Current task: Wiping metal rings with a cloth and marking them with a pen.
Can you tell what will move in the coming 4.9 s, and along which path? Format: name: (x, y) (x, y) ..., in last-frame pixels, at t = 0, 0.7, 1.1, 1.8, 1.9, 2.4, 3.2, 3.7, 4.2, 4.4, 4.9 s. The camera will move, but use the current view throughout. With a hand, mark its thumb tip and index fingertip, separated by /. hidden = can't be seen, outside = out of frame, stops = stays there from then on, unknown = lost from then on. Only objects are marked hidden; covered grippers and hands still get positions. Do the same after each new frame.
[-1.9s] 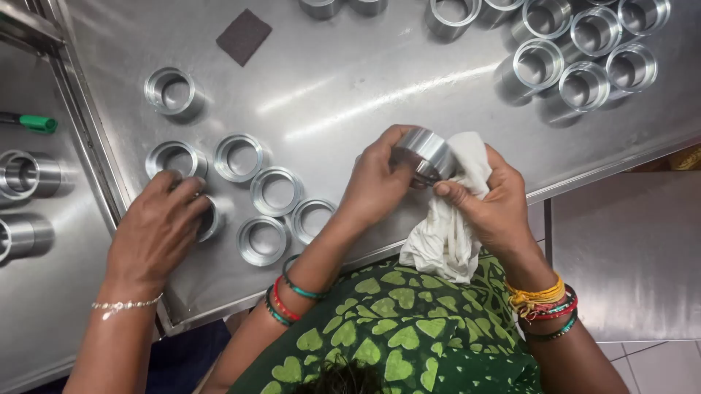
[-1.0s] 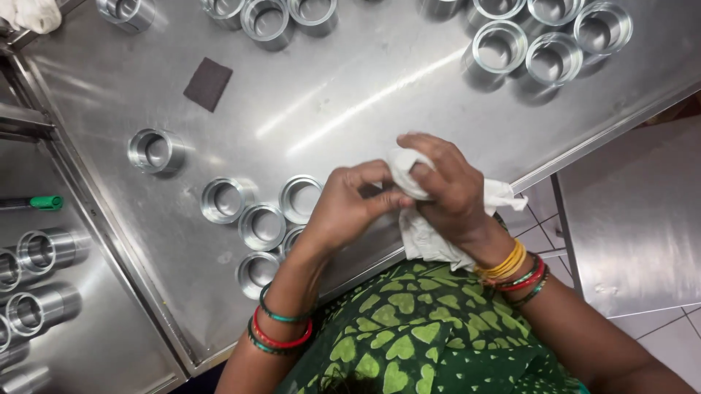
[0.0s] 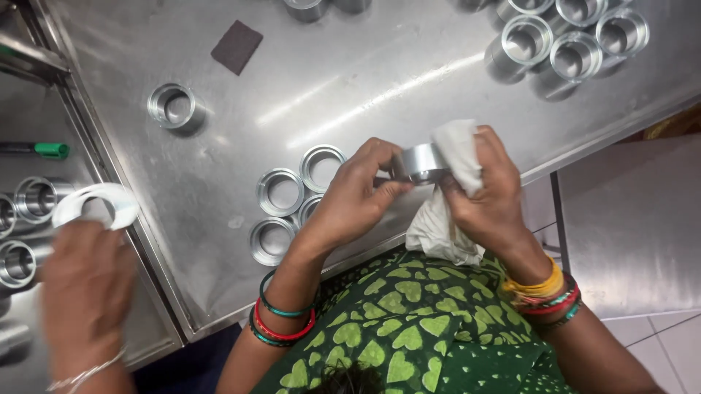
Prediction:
white cloth: (447, 208) (433, 246) (463, 214) (445, 223) (447, 225) (450, 207) (453, 218) (460, 222) (457, 220) (470, 194) (461, 207)
shiny metal ring: (422, 163) (413, 188) (405, 171) stops
shiny metal ring: (353, 3) outside (454, 113) (473, 156) (470, 156) (421, 143) (349, 158) stops
shiny metal ring: (307, 5) (307, 5) (307, 5) (307, 5) (307, 5) (307, 5) (349, 41) (473, 147) (468, 143) (454, 127) (427, 147)
left hand: (413, 190)/(408, 169) (360, 67)/(369, 4) (417, 136)/(416, 126) (444, 202)/(442, 186) (448, 203)/(442, 186) (410, 157)/(422, 106) (351, 61)/(343, 52) (450, 190)/(449, 168) (454, 192)/(449, 170) (426, 167)/(429, 138) (386, 148)/(417, 90)
right hand: (436, 172)/(440, 138) (403, 216)/(400, 199) (462, 157)/(469, 126) (439, 172)/(426, 147) (432, 175)/(417, 157) (433, 174)/(438, 140) (436, 181)/(428, 149) (440, 159)/(431, 135) (444, 161)/(431, 146) (459, 152)/(466, 113) (438, 183)/(435, 148)

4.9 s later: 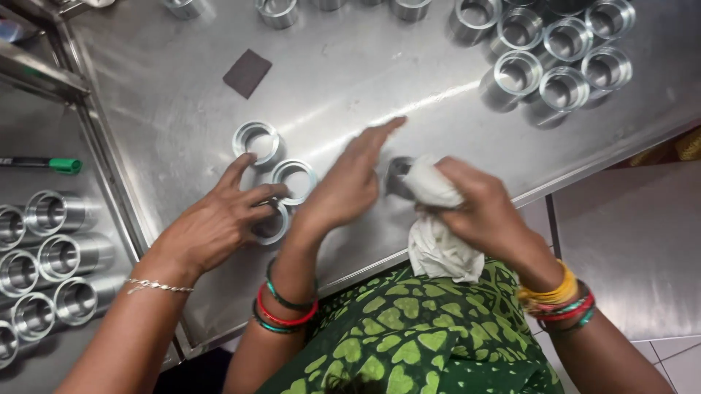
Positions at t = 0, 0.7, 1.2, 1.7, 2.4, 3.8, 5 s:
white cloth: (442, 232) (493, 228) (448, 238) (447, 237) (429, 235) (433, 245) (437, 242)
shiny metal ring: (403, 177) (323, 201) stops
shiny metal ring: (516, 74) (463, 130) (429, 181) (434, 175) (383, 184) (276, 183) (276, 183)
shiny metal ring: (411, 5) (411, 5) (411, 5) (411, 5) (411, 5) (431, 190) (339, 206)
left hand: (372, 172)/(401, 120) (461, 165)/(462, 148) (423, 213)/(425, 199) (440, 218)/(428, 198) (359, 147)/(390, 98) (428, 231)/(425, 214) (366, 23)/outside
right hand: (421, 208)/(419, 175) (511, 189)/(516, 169) (416, 187)/(404, 164) (431, 188)/(417, 171) (395, 219)/(392, 192) (424, 198)/(410, 173) (368, 241)/(351, 228)

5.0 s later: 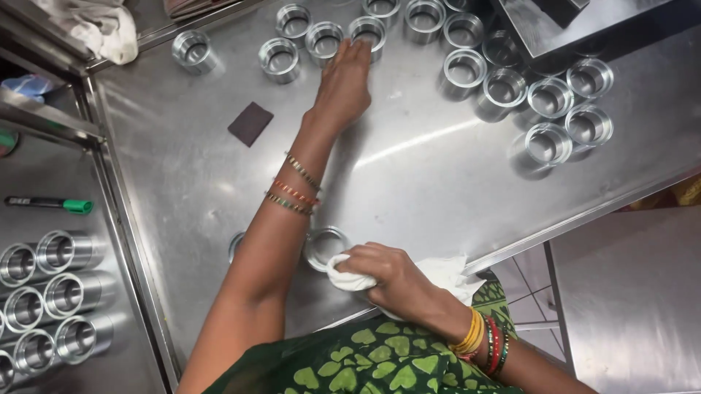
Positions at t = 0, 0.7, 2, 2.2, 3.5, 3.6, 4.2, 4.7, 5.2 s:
white cloth: (422, 279) (408, 278) (404, 294) (401, 314) (415, 287) (415, 283) (407, 281) (424, 283) (436, 283)
shiny metal ring: (326, 248) (304, 265) (304, 265) (304, 265) (304, 265) (304, 265) (304, 265) hidden hidden
shiny metal ring: (367, 35) (389, 235) (368, 247) (347, 268) (303, 272) stops
shiny metal ring: (325, 42) hidden hidden hidden (395, 234) (393, 232) (368, 231) (316, 219) (316, 219)
shiny metal ring: (279, 58) (279, 58) (279, 58) (279, 58) (279, 58) (279, 58) (280, 78) (280, 89) (423, 235)
left hand: (351, 85)/(369, 47) (383, 266)/(383, 245) (319, 209)/(334, 158) (311, 98)/(318, 77) (399, 272)/(398, 251) (399, 271)/(395, 247) (348, 228)/(360, 181) (286, 99)/(292, 94) (414, 261)/(414, 243)
right hand: (357, 280)/(340, 268) (392, 234)/(380, 202) (388, 273)/(377, 248) (363, 297)/(352, 289) (398, 246)/(384, 228) (397, 236)/(386, 219) (386, 255)/(382, 227) (420, 250)/(406, 218) (428, 239)/(413, 200)

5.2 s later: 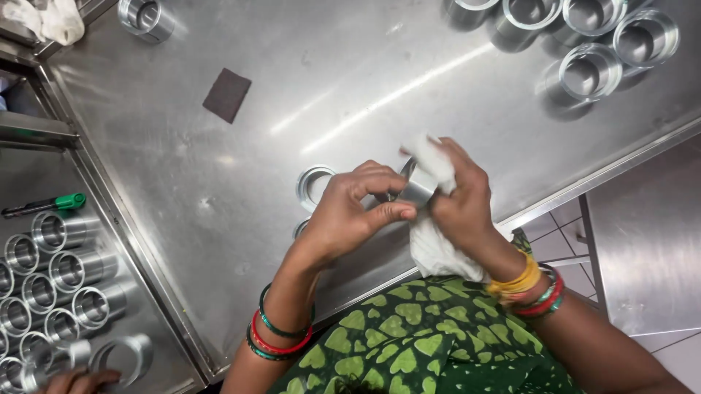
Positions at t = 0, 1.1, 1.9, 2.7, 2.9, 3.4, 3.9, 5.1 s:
white cloth: (440, 235) (418, 228) (430, 221) (424, 242) (428, 246) (426, 244) (420, 239) (539, 173)
shiny metal ring: (318, 187) (318, 187) (318, 187) (318, 187) (318, 187) (318, 187) (318, 187) (178, 188)
shiny metal ring: (417, 184) (371, 179) (219, 237) stops
shiny metal ring: hidden hidden outside (394, 199) (412, 189) (405, 185) (378, 181) (237, 189)
left hand: (413, 214)/(414, 194) (378, 186)/(383, 132) (288, 19)/outside (411, 221)/(417, 202) (413, 232)/(415, 210) (410, 231)/(408, 208) (371, 197)/(374, 147) (235, 214)/(229, 166)
right hand: (429, 189)/(409, 147) (403, 198)/(408, 163) (416, 188)/(407, 160) (401, 198)/(392, 174) (413, 191)/(403, 174) (411, 189)/(400, 183) (404, 208)/(410, 159) (536, 119)/(562, 62)

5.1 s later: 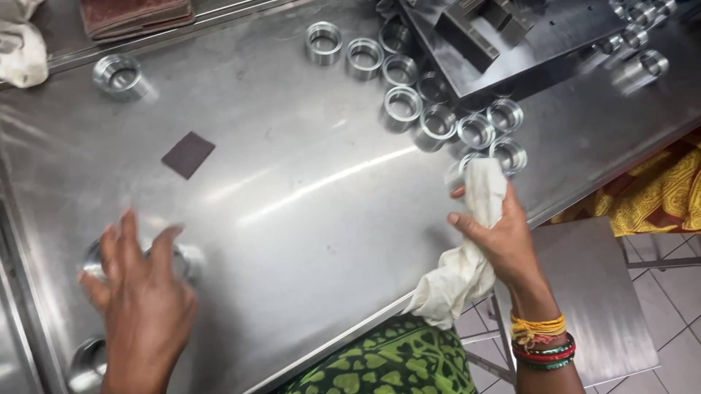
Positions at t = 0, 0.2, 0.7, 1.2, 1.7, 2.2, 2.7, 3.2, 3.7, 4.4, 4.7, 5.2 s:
white cloth: (460, 260) (494, 236) (568, 171) (568, 180) (552, 187) (518, 192) (522, 157) (520, 111) (524, 159) (539, 146) (542, 125) (558, 98)
shiny metal ring: (104, 260) (123, 248) stops
shiny metal ring: (175, 264) (158, 257) stops
shiny metal ring: (365, 57) (365, 57) (360, 52) (360, 75) (368, 79) (333, 125) (285, 169) (275, 164) (279, 164) (274, 164) (279, 152) (319, 165)
shiny metal ring: (323, 42) (323, 42) (323, 42) (331, 64) (337, 63) (312, 98) (278, 128) stops
shiny metal ring: (396, 36) (396, 36) (389, 42) (384, 46) (378, 53) (352, 94) (320, 121) (328, 119) stops
shiny metal ring: (400, 72) (400, 72) (400, 80) (400, 87) (399, 82) (375, 123) (352, 148) (361, 148) stops
shiny metal ring: (402, 106) (402, 106) (402, 106) (407, 116) hidden hidden hidden hidden hidden hidden hidden (331, 201)
shiny metal ring: (438, 123) (438, 123) (438, 123) (438, 123) (438, 123) (390, 199) (361, 234) stops
shiny metal ring: (475, 131) (475, 131) (475, 131) (475, 131) (472, 145) (429, 187) (432, 199) stops
shiny metal ring: (504, 116) (504, 116) (498, 115) (491, 115) (483, 114) (423, 133) (402, 169) stops
shiny metal ring: (468, 172) (468, 172) (468, 172) (468, 172) (468, 172) (429, 229) (447, 241) stops
shiny metal ring: (435, 88) (435, 88) (435, 88) (435, 88) (415, 124) (397, 158) (367, 188) stops
shiny metal ring: hidden hidden hidden hidden (506, 108) (458, 119) (445, 155) stops
shiny metal ring: hidden hidden hidden hidden hidden hidden hidden hidden (394, 93) (371, 124) stops
left hand: (167, 292)/(170, 239) (289, 191)/(305, 153) (412, 68)/(399, 48) (416, 79)/(383, 64) (430, 96)/(379, 61) (388, 154)/(357, 104) (353, 187)/(319, 137) (347, 184)/(314, 133) (351, 180)/(317, 132) (336, 190)/(312, 140) (335, 189)/(313, 136) (357, 181)/(356, 172)
right hand: (454, 216)/(470, 175) (524, 175)/(537, 137) (502, 132)/(487, 111) (499, 144)/(487, 122) (478, 140)/(478, 113) (440, 160)/(429, 131) (460, 99)/(460, 72) (449, 50)/(449, 29) (450, 108)/(427, 85) (481, 117)/(466, 95) (475, 51)/(470, 15) (494, 79)/(473, 52)

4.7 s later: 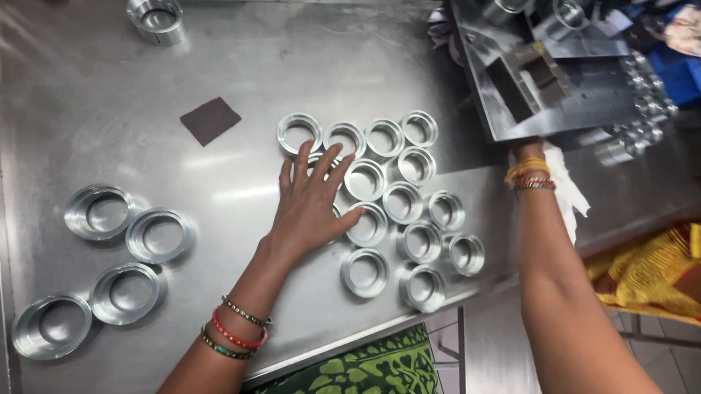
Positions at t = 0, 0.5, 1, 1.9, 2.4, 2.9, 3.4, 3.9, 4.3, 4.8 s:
white cloth: (563, 192) (585, 170) (513, 312) (452, 321) (430, 342) (420, 359) (424, 348) (399, 356) (403, 336) (399, 349)
shiny metal ring: (320, 170) (366, 197) stops
shiny metal ring: hidden (360, 231) (360, 231) (360, 231) (360, 231) (356, 242) (394, 308) (380, 305) (364, 290) (358, 295)
shiny metal ring: (365, 273) (365, 273) (382, 278) (388, 324) (376, 333) (305, 372) stops
left hand: (359, 215)/(348, 156) (388, 214)/(386, 204) (385, 301)/(377, 287) (386, 353)/(369, 315) (347, 309)/(365, 271) (344, 277)/(354, 268) (392, 350)/(391, 325) (395, 355)/(382, 329) (339, 318)/(357, 247) (324, 306)/(361, 242)
right hand: (514, 105)/(518, 70) (526, 136)/(512, 105) (432, 327)/(425, 279) (385, 313)/(373, 278) (376, 340)/(378, 298) (372, 359)/(357, 326) (390, 305)/(386, 274) (376, 312)/(361, 288) (387, 319)/(386, 275) (380, 333)/(372, 297)

